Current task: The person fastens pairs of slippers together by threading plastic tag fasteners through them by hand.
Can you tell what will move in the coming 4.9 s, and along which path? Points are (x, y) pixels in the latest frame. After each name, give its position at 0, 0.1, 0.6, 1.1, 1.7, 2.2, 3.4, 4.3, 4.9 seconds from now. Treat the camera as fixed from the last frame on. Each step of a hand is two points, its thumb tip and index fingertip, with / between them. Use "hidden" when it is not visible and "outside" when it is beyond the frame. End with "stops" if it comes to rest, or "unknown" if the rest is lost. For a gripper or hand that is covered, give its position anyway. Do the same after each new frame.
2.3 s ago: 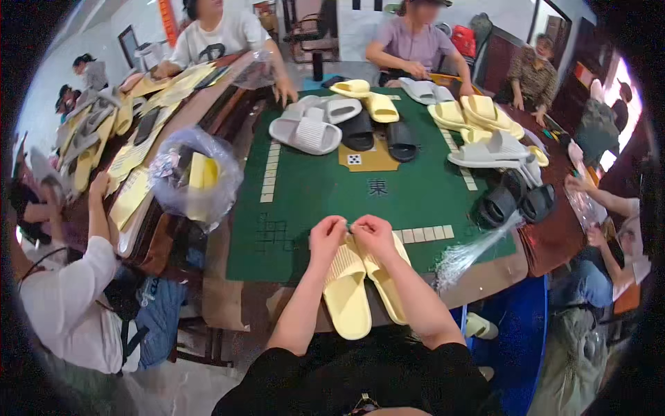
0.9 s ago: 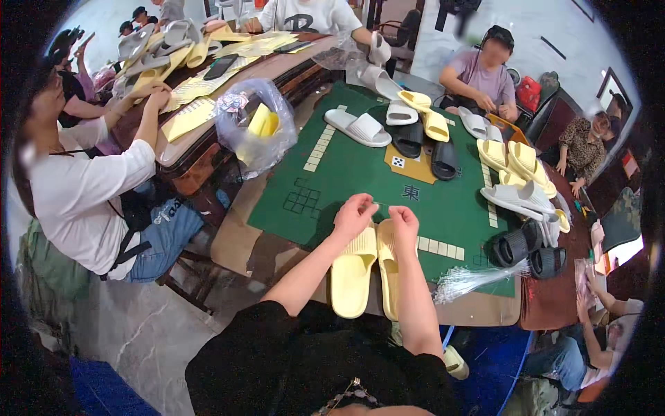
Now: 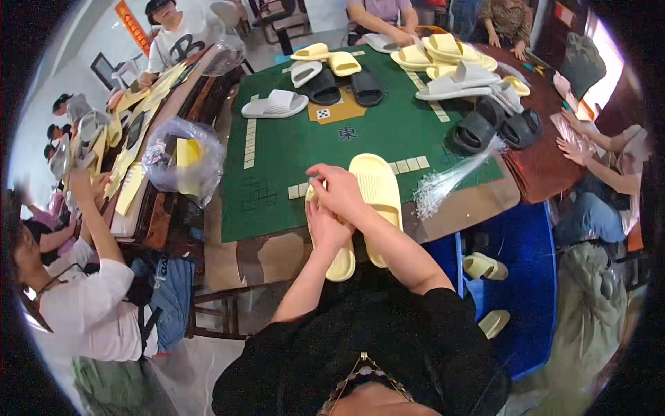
fastened pair of yellow slippers: (359, 213) (355, 215) (235, 221) (241, 215) (80, 174) stops
black slipper: (473, 131) (473, 131) (473, 131) (476, 127) (407, 149) (345, 185) (332, 179) (334, 177) (319, 175)
black slipper: (485, 115) (485, 115) (485, 115) (486, 114) (422, 122) (343, 150) (335, 143) (333, 143) (316, 142)
nested pair of white slippers: (457, 83) (457, 83) (457, 83) (457, 83) (457, 83) (453, 95) (361, 159) stops
nested pair of black slippers: (521, 128) (521, 128) (521, 128) (521, 128) (521, 128) (521, 128) (518, 128) (467, 126) (394, 143)
left hand: (354, 214)/(336, 188) (340, 203)/(333, 190) (227, 216)/(220, 203) (275, 208)/(279, 187) (321, 199)/(321, 189) (350, 224)/(331, 182) (327, 207)/(309, 179) (333, 204)/(314, 177) (321, 199)/(303, 178)
right hand: (314, 181)/(312, 173) (313, 192)/(312, 179) (364, 191)/(365, 187) (449, 135)/(457, 127) (408, 135)/(414, 127) (414, 100)/(429, 86) (512, 141)/(524, 151) (481, 156)/(480, 162) (423, 176)/(421, 154)

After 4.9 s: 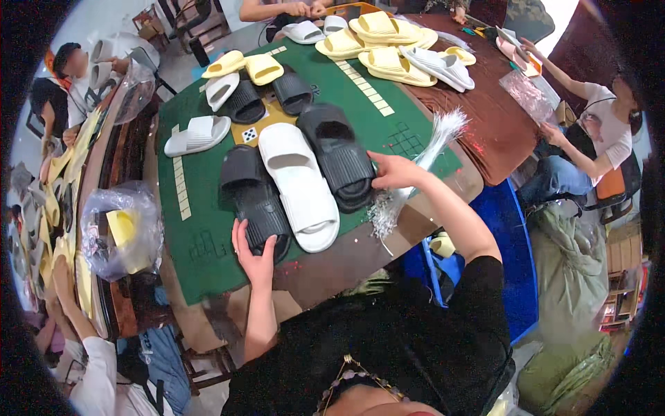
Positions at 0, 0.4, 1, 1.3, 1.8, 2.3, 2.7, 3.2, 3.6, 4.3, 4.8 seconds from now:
black slipper: (262, 216) (262, 207) (262, 209) (262, 216) (269, 224) (264, 232) (256, 238) (249, 235) (259, 279) (258, 281) (260, 312)
black slipper: (248, 181) (249, 181) (248, 180) (248, 179) (251, 179) (250, 180) (249, 183) (247, 176) (256, 217) (264, 197) (281, 249)
nested pair of yellow slippers: (396, 66) (395, 62) (383, 89) (382, 123) (378, 132) stops
left hand: (271, 237)/(246, 221) (273, 240)/(246, 224) (273, 241)/(246, 224) (273, 237)/(246, 222) (271, 230)/(245, 216) (274, 235)/(246, 219) (282, 237)/(248, 216) (272, 246)/(238, 223) (268, 294)/(246, 281) (248, 300)/(229, 290) (211, 249)/(208, 239)
right hand: (376, 184)/(369, 157) (387, 67)/(399, 58) (389, 85)/(389, 89) (383, 109)/(384, 114) (423, 118)/(423, 113) (418, 164)/(419, 153) (363, 208)/(360, 204) (318, 236)/(317, 231) (271, 246)/(280, 203) (290, 226)/(305, 185) (296, 237)/(289, 215)

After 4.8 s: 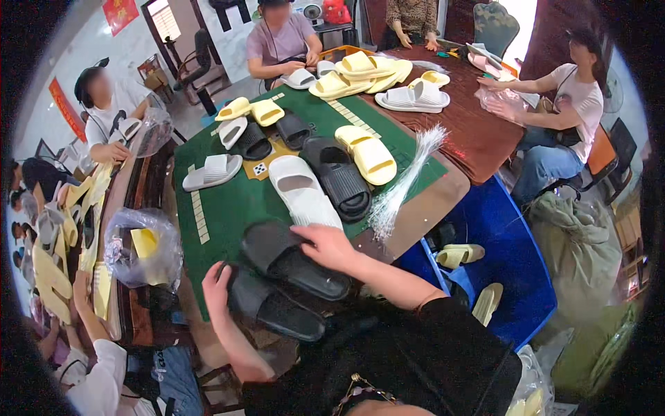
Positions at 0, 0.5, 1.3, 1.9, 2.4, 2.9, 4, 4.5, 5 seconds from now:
thin plastic tag fastener: hidden hidden hidden hidden (371, 221) (257, 258) (289, 311) (285, 299) (259, 281)
left hand: (227, 268)/(224, 260) (234, 259)/(230, 254) (231, 254)/(229, 251) (229, 256)/(227, 253) (229, 254)/(228, 251) (221, 259)/(220, 253) (205, 331)/(208, 327) (267, 291)/(267, 290) (236, 263)/(233, 259)
right hand: (304, 246)/(296, 228) (302, 265)/(295, 238) outside (351, 269)/(350, 264) (372, 236)/(373, 234) (278, 264)/(269, 254) (342, 299)/(329, 285) (302, 312)/(306, 307) (288, 301)/(295, 299)

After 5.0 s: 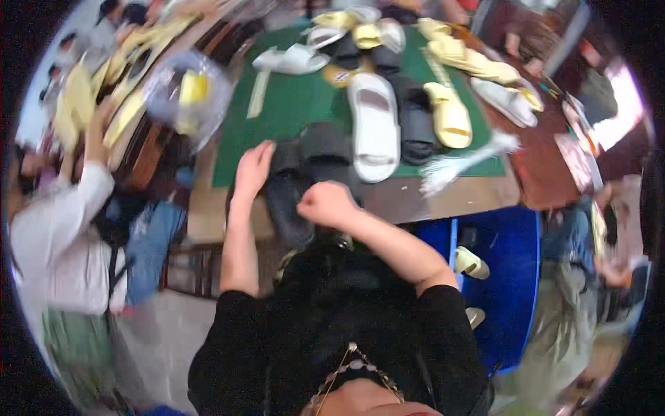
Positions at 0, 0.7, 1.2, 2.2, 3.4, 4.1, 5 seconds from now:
black slipper: (286, 196) (292, 201) (298, 209) stops
black slipper: (328, 164) (328, 164) (328, 164) (324, 177) (335, 180) (328, 169) (331, 195)
thin plastic tag fastener: (286, 175) (279, 169) (312, 168) (321, 162) (315, 154) (306, 140) (303, 126)
left hand: (271, 148)/(269, 144) (272, 153)/(272, 152) (260, 153)/(259, 152) (298, 129)/(299, 126) (309, 148)/(314, 146) (296, 132)/(295, 127) (288, 124)/(297, 121)
right hand: (304, 207)/(311, 209) (289, 184)/(295, 187) (364, 191)/(365, 190) (335, 186)/(338, 171) (322, 175)/(352, 146) (313, 170)/(322, 152) (309, 132)/(310, 131)

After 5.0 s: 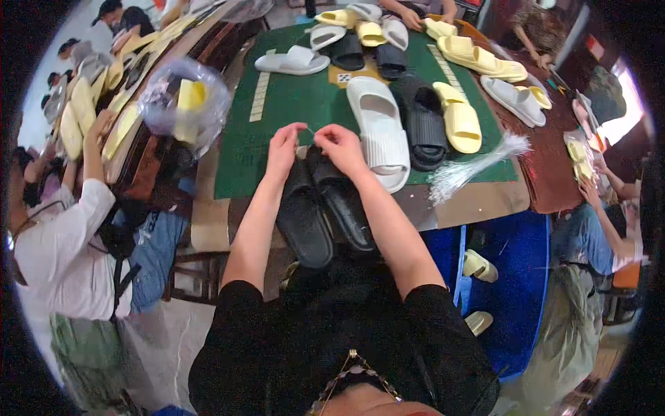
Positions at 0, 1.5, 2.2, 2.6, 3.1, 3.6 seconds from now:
thin plastic tag fastener: (311, 131) (304, 141) stops
left hand: (295, 129)/(305, 126) (302, 137)/(303, 134) (303, 143)/(304, 141) (305, 143)/(307, 141) (302, 139)/(303, 135) (303, 139)/(303, 137)

